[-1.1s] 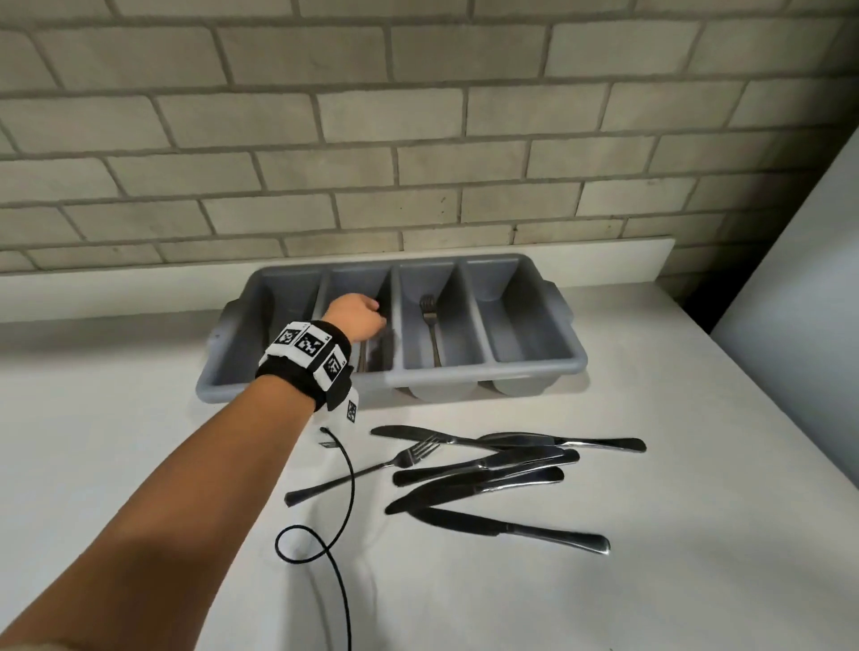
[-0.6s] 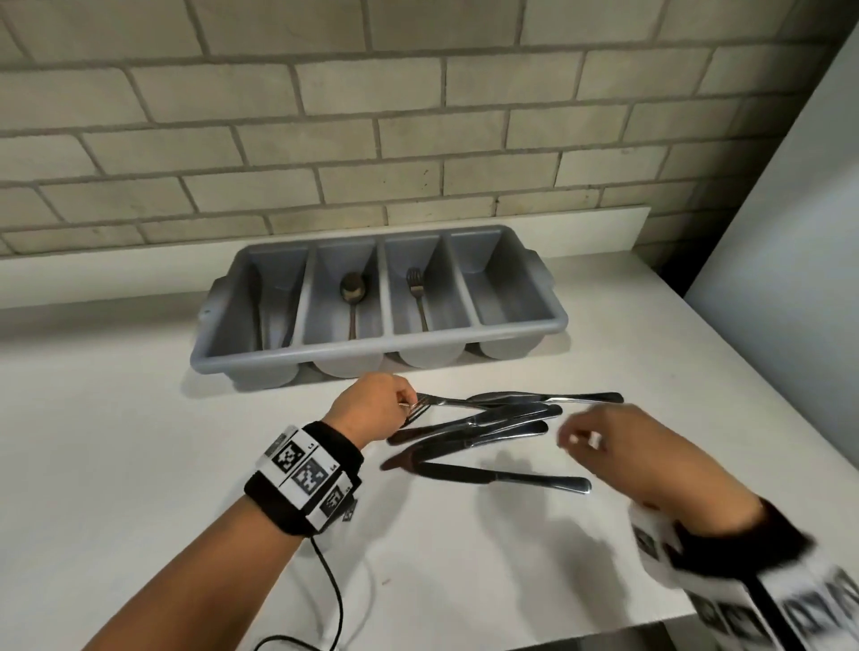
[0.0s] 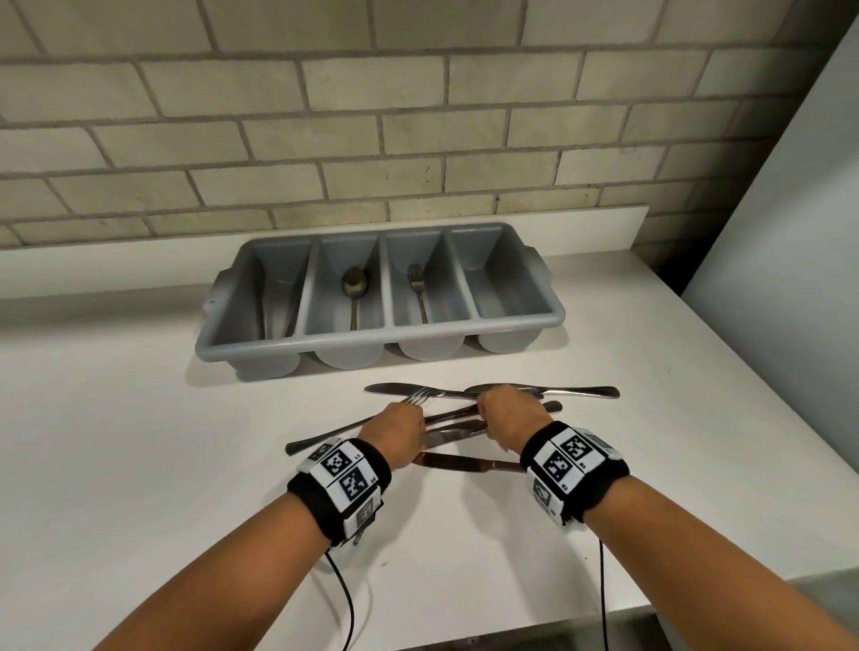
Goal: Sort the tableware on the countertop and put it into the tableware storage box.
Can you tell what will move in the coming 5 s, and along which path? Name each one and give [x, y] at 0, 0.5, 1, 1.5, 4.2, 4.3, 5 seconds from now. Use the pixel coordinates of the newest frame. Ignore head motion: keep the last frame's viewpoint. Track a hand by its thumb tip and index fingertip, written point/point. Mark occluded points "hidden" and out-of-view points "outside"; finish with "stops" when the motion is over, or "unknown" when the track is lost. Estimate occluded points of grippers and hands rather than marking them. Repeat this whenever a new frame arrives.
steel table knife: [472, 424] [470, 428] [492, 367] [500, 358] [488, 296] stops
steel table knife: [463, 434] [463, 434] [463, 434] [488, 434] [480, 298] stops
left hand: [420, 441]/[421, 433] [416, 425]/[419, 428] [406, 372]/[403, 383] [471, 444]/[476, 429] unknown
right hand: [496, 419]/[485, 417] [490, 418]/[484, 412] [521, 380]/[503, 368] [527, 375]/[521, 373] unknown

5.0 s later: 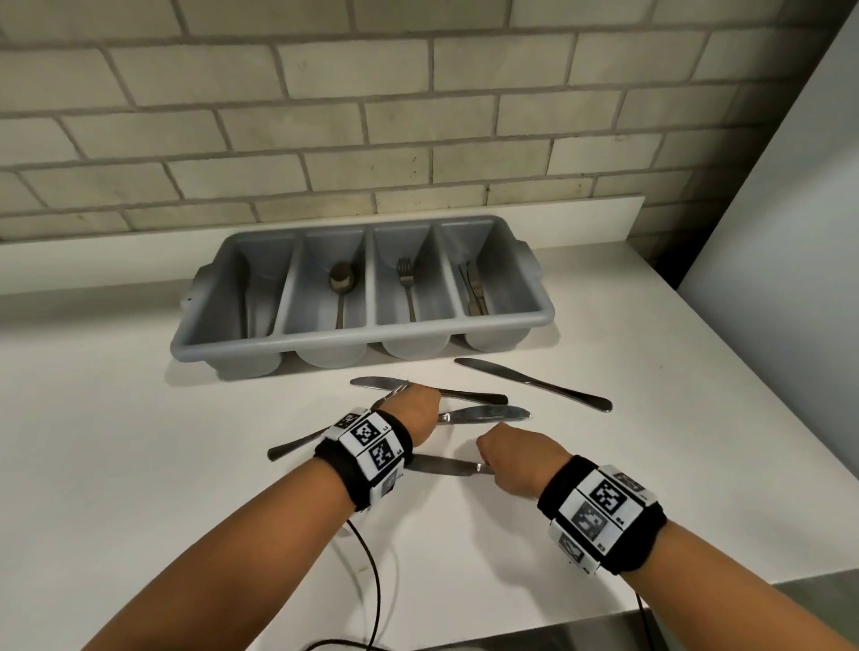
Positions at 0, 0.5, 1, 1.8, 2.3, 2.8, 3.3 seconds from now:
metal fork: [323, 432] [323, 432] [323, 432] [323, 432] [323, 432] [323, 432] [342, 414]
steel table knife: [448, 416] [396, 320] [424, 297] [470, 288] [485, 284] stops
steel table knife: [479, 468] [472, 356] [415, 306] hidden hidden hidden hidden
left hand: [426, 416]/[425, 411] [388, 297]/[425, 328] [443, 320]/[453, 336] unknown
right hand: [502, 457]/[491, 454] [487, 379]/[478, 384] [445, 360]/[450, 367] unknown

